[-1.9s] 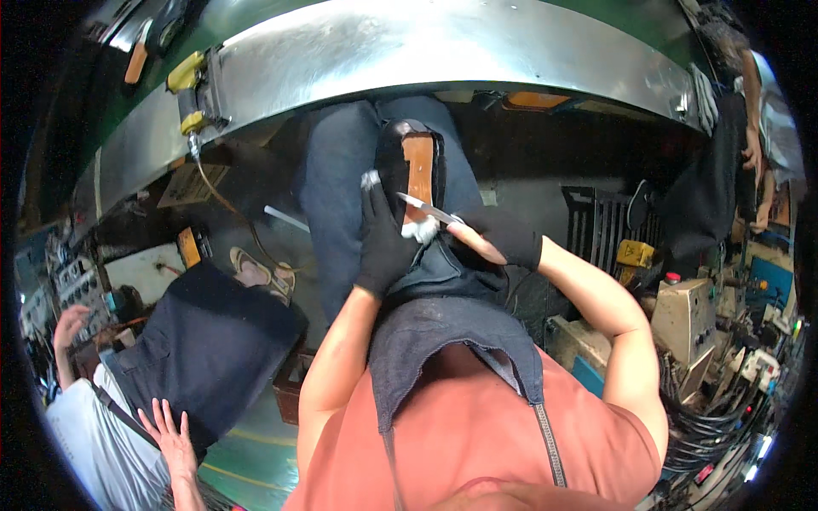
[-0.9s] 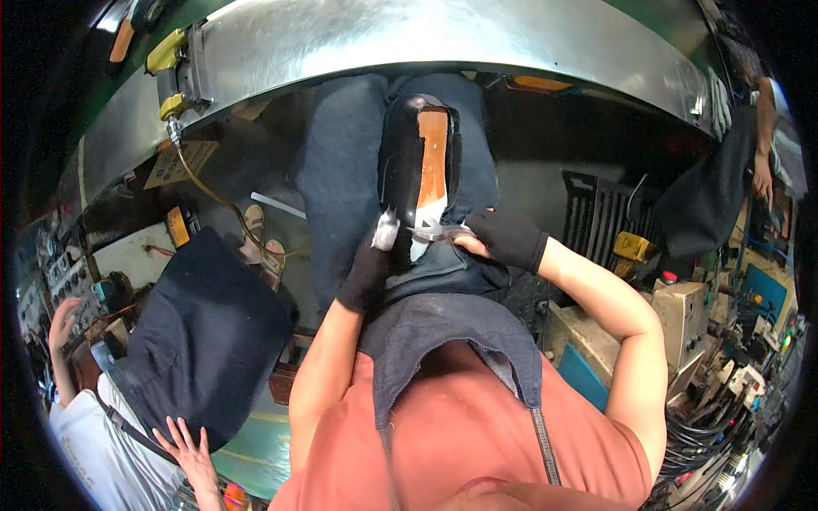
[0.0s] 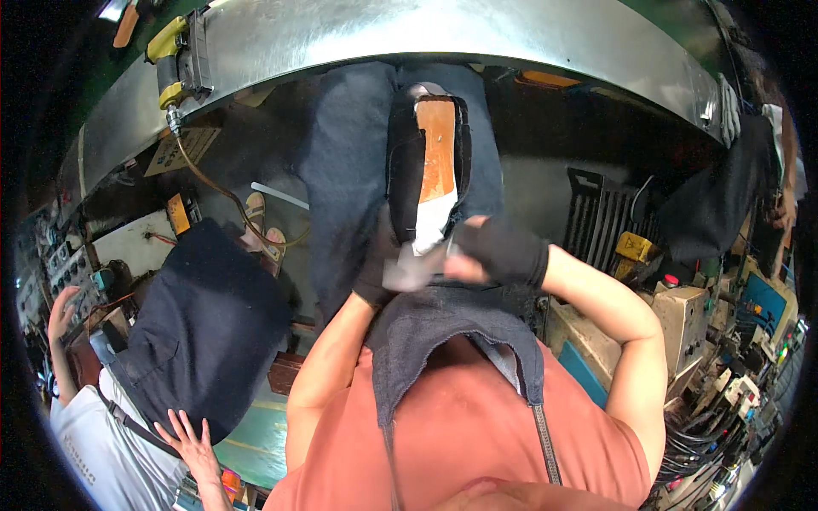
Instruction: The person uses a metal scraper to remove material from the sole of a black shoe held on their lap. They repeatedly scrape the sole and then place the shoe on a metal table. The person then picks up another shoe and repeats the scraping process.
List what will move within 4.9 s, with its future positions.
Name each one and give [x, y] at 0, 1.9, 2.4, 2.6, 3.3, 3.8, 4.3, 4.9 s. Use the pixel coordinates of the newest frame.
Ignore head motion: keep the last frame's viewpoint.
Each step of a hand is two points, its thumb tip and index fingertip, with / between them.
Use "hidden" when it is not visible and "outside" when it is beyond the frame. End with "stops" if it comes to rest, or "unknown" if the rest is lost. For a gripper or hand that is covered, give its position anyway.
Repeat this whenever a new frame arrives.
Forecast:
metal lasting pliers (scraper tool): [428, 264] [459, 191] [471, 197] [478, 204] [475, 210] [457, 155] [452, 156] [460, 163]
black shoe with tan and white sole: [431, 169] [415, 168] [405, 169] [416, 171] [421, 21] outside stops
black shoe with tan and white sole: [133, 0] [133, 0] [133, 0] [133, 0] [133, 0] outside hidden outside
left hand: [444, 245]/[425, 206] [413, 171]/[419, 165] [402, 198]/[394, 169] [427, 166]/[412, 145] outside outside unknown
right hand: [453, 270]/[461, 252] [485, 210]/[499, 197] [493, 217]/[500, 213] [499, 234]/[503, 229] [480, 220]/[464, 248] [461, 152]/[459, 190] [456, 150]/[449, 186] [467, 167]/[446, 179]

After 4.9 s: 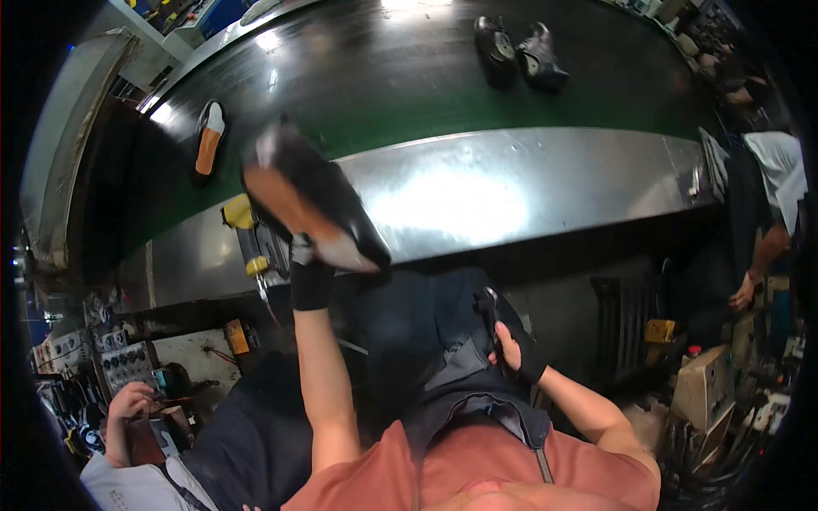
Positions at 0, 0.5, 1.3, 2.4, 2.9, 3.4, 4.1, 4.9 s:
metal lasting pliers (scraper tool): [493, 319] [478, 328] [456, 351] [461, 335] [466, 341] [483, 335] [471, 377] [447, 429]
black shoe with tan and white sole: [313, 202] [459, 383] [445, 363] [442, 344] [453, 349] [446, 341] [453, 345] [456, 343]
left hand: [315, 232]/[321, 211] [473, 396]/[447, 344] [408, 300]/[446, 300] [410, 318]/[435, 316] [439, 381]/[427, 346] [442, 327]/[417, 300] [432, 361]/[452, 351] [472, 380]/[451, 356]
right hand: [499, 324]/[484, 332] [481, 357]/[483, 351] [469, 353]/[451, 363] [471, 345]/[464, 363] [478, 354]/[496, 345] [501, 351]/[522, 337] [483, 387]/[495, 375] [466, 438]/[476, 415]

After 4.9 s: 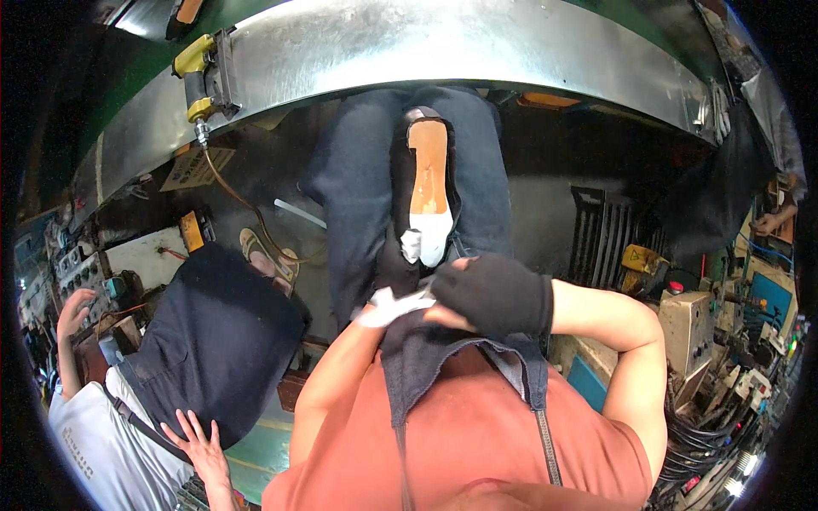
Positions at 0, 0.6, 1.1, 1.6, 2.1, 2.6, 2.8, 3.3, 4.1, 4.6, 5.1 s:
metal lasting pliers (scraper tool): [409, 304] [509, 269] [460, 234] [468, 219] [478, 193] [465, 188] [498, 195] [463, 212] [508, 224] [475, 193] [471, 177]
black shoe with tan and white sole: [426, 189] [363, 228] [447, 178] [420, 160] [435, 172] [428, 172] [436, 171] [435, 172] [431, 178] outside outside
black shoe with tan and white sole: [185, 13] [185, 13] [185, 13] [185, 13] [185, 13] [185, 13] [185, 13] [185, 13] [185, 13] [185, 13] outside
left hand: [442, 246]/[417, 217] [360, 243]/[310, 185] [452, 244]/[413, 199] [424, 197]/[394, 165] [449, 215]/[410, 158] [430, 184]/[400, 154] [439, 174]/[408, 143] [443, 231]/[412, 156] [450, 212]/[404, 145] [490, 74]/[502, 43] [222, 1]/[201, 12]
right hand: [434, 316]/[446, 289] [529, 286]/[531, 279] [479, 250]/[495, 246] [489, 238]/[506, 238] [500, 217]/[509, 218] [484, 201]/[501, 186] [518, 210]/[533, 214] [483, 223]/[501, 209] [516, 240]/[510, 257] [481, 198]/[478, 218] [471, 181]/[473, 211]

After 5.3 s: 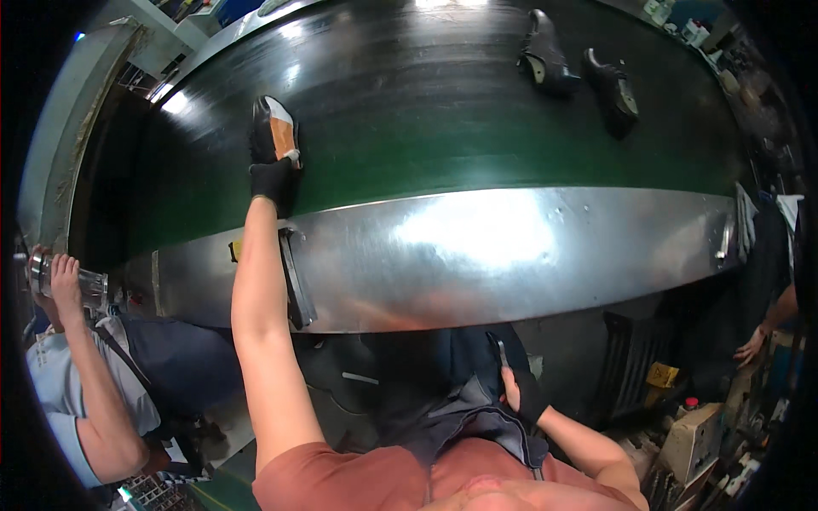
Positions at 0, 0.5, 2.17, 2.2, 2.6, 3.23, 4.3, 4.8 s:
metal lasting pliers (scraper tool): [502, 358] [526, 393] hidden hidden hidden [499, 398] [477, 440] [485, 427]
black shoe with tan and white sole: [276, 141] [418, 427] [462, 456] [461, 456] [464, 447] [465, 398] [465, 383] [468, 386]
left hand: [287, 151]/[275, 159] [420, 419]/[408, 370] [430, 457]/[429, 410] [428, 461]/[434, 410] [437, 428]/[456, 399] [474, 412]/[445, 385] [445, 423]/[446, 403] [452, 403]/[464, 388]
right hand: [503, 369]/[500, 386] [526, 405]/[511, 417] [482, 490]/[475, 470] [481, 491]/[474, 469] [486, 474]/[485, 459] [500, 411]/[504, 405] [493, 454]/[500, 443] [501, 438]/[510, 430]

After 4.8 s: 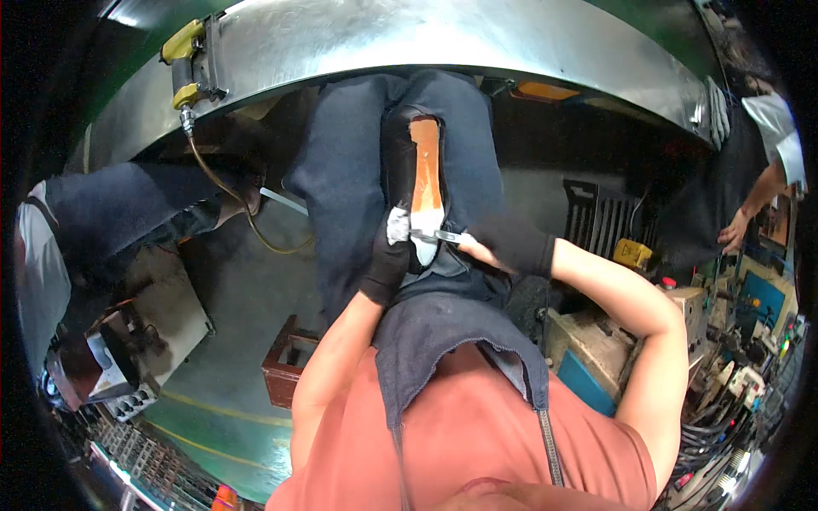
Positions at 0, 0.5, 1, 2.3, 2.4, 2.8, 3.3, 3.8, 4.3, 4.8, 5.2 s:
metal lasting pliers (scraper tool): [445, 236] [458, 231] [437, 268] [478, 222] [436, 282] [485, 199] [500, 196] [450, 293] [498, 232] [486, 182] [467, 191]
black shoe with tan and white sole: [418, 189] [418, 193] [423, 189] [406, 159] [403, 161] [430, 172] [424, 168] [431, 176] [434, 171] [432, 173] [438, 176]
left hand: [399, 216]/[414, 201] [398, 243]/[411, 231] [441, 263]/[422, 219] [414, 180]/[380, 153] [399, 178]/[386, 158] [405, 157]/[427, 152] [431, 162]/[412, 137] [407, 170]/[414, 154] [431, 164]/[418, 150] [447, 216]/[426, 154] [452, 226]/[435, 179]
right hand: [468, 247]/[477, 244] [473, 251]/[483, 252] [460, 272]/[468, 252] [484, 235]/[503, 232] [452, 298]/[467, 284] [490, 215]/[499, 223] [513, 212]/[532, 210] [462, 268]/[467, 249] [517, 260]/[531, 250] [499, 209]/[507, 203] [494, 208]/[494, 203]

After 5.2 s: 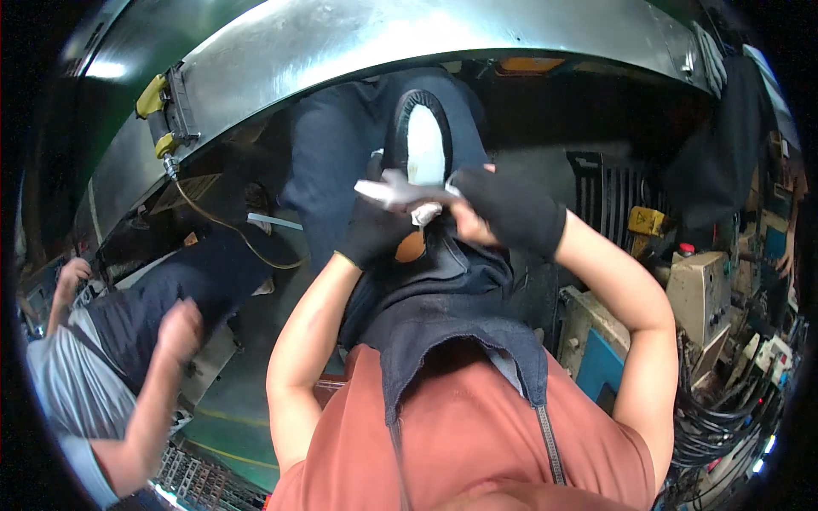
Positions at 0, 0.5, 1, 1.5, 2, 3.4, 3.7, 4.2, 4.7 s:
metal lasting pliers (scraper tool): [415, 194] [486, 197] [476, 193] [475, 194] [487, 87] [494, 18] stops
black shoe with tan and white sole: [419, 172] [405, 187] [397, 8] outside stops
left hand: [433, 224]/[410, 178] [421, 227]/[385, 168] [372, 4]/outside [367, 142]/[379, 119] [344, 160]/[357, 152] [349, 155]/[361, 142] [349, 154]/[363, 141] [342, 158]/[358, 145] [333, 160]/[350, 150]
right hand: [459, 203]/[461, 197] [490, 213]/[475, 244] [480, 208]/[469, 234] [479, 207]/[471, 229] [486, 110]/[487, 121] [444, 165]/[443, 149] [445, 165]/[443, 146] [436, 172]/[434, 156] [434, 171]/[432, 162]

